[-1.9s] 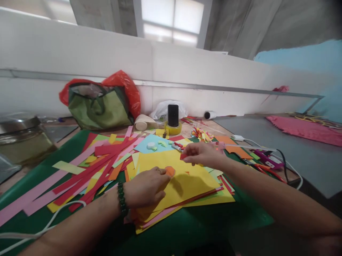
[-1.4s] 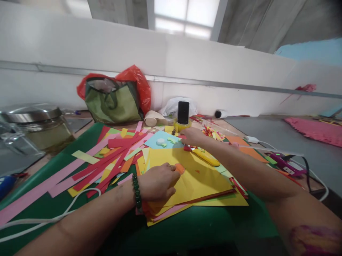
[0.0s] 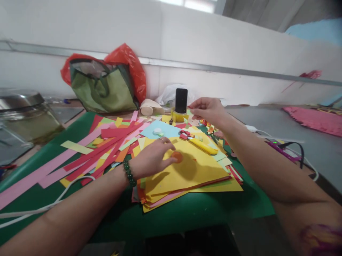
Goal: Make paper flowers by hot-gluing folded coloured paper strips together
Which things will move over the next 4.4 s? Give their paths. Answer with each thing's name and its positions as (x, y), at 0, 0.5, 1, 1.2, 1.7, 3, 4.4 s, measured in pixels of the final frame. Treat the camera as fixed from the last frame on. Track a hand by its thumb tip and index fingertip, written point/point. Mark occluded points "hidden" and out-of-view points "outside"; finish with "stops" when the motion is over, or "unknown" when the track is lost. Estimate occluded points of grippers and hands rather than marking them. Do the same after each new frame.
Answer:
orange paper circle: (177, 157) (177, 157) (177, 157) (182, 148) (184, 151) (179, 153) (178, 153)
folded light green paper strip: (191, 115) (182, 105) (197, 133) (193, 134) (189, 138) (185, 152) (184, 155)
left hand: (175, 157)/(175, 151) (159, 127)/(157, 133) (169, 151)/(178, 147) (182, 155)/(179, 154) (176, 154)/(177, 156) (176, 160)/(174, 162) (176, 162)/(176, 164)
right hand: (189, 111)/(191, 107) (185, 102)/(188, 98) (196, 134)/(197, 132) (193, 133)/(195, 131) (189, 139)/(190, 136) (186, 151)/(186, 151) (184, 152)/(184, 154)

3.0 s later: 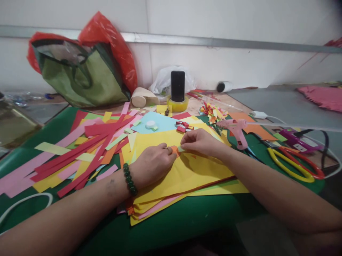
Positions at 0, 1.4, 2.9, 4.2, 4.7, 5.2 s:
folded light green paper strip: (181, 149) (181, 151) hidden (183, 151) (182, 156) (181, 161)
right hand: (182, 148)/(183, 147) (180, 149)/(180, 150) (182, 150)/(179, 154) (190, 143)/(181, 145) (189, 147)/(182, 151) (193, 142)/(186, 143)

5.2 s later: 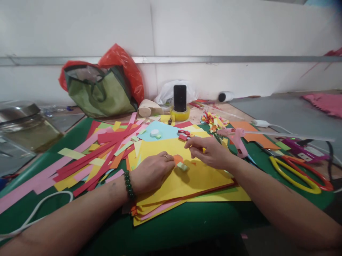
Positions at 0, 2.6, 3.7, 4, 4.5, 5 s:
pink hot glue gun: (235, 137) (204, 158) (233, 149) (262, 125) (244, 138) hidden
right hand: (192, 150)/(186, 150) (198, 169)/(207, 173) (220, 158)/(213, 157) (243, 126)/(248, 140) (238, 145)/(258, 158) (200, 135)/(198, 136)

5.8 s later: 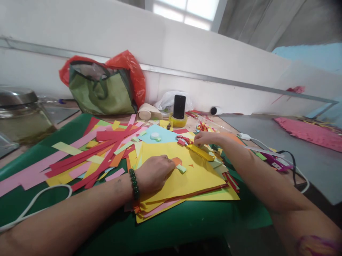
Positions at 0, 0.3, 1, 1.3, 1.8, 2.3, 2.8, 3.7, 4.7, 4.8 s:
folded light green paper strip: hidden hidden (194, 134) (181, 159) (185, 161) (185, 163) stops
left hand: (167, 172)/(170, 175) (167, 172)/(169, 175) (165, 172)/(171, 174) (167, 171)/(172, 174) (168, 170)/(173, 174) (168, 170)/(173, 173) (168, 170)/(174, 173) (167, 168)/(179, 168) (165, 169)/(178, 162) (166, 169)/(178, 162)
right hand: (195, 145)/(196, 147) (194, 144)/(195, 146) (192, 131)/(196, 130) (178, 161)/(183, 160) (183, 161)/(184, 158) (183, 163)/(184, 164) (184, 163)/(185, 165) (185, 161)/(185, 166) (187, 160)/(183, 163) (189, 161)/(182, 163)

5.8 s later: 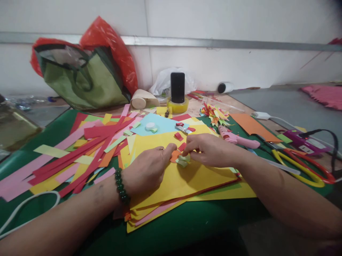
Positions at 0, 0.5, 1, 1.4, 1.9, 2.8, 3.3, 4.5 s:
left hand: (162, 165)/(175, 154) (161, 164)/(174, 157) (163, 164)/(175, 155) (163, 165)/(174, 156) (152, 165)/(169, 151) (156, 129)/(148, 135) (155, 142)/(158, 137) (174, 156)/(173, 152)
right hand: (192, 153)/(182, 158) (192, 158)/(180, 161) (194, 155)/(182, 157) (191, 157)/(182, 160) (192, 139)/(185, 138) (187, 125)/(195, 131) (192, 129)/(180, 121) (185, 140)/(178, 142)

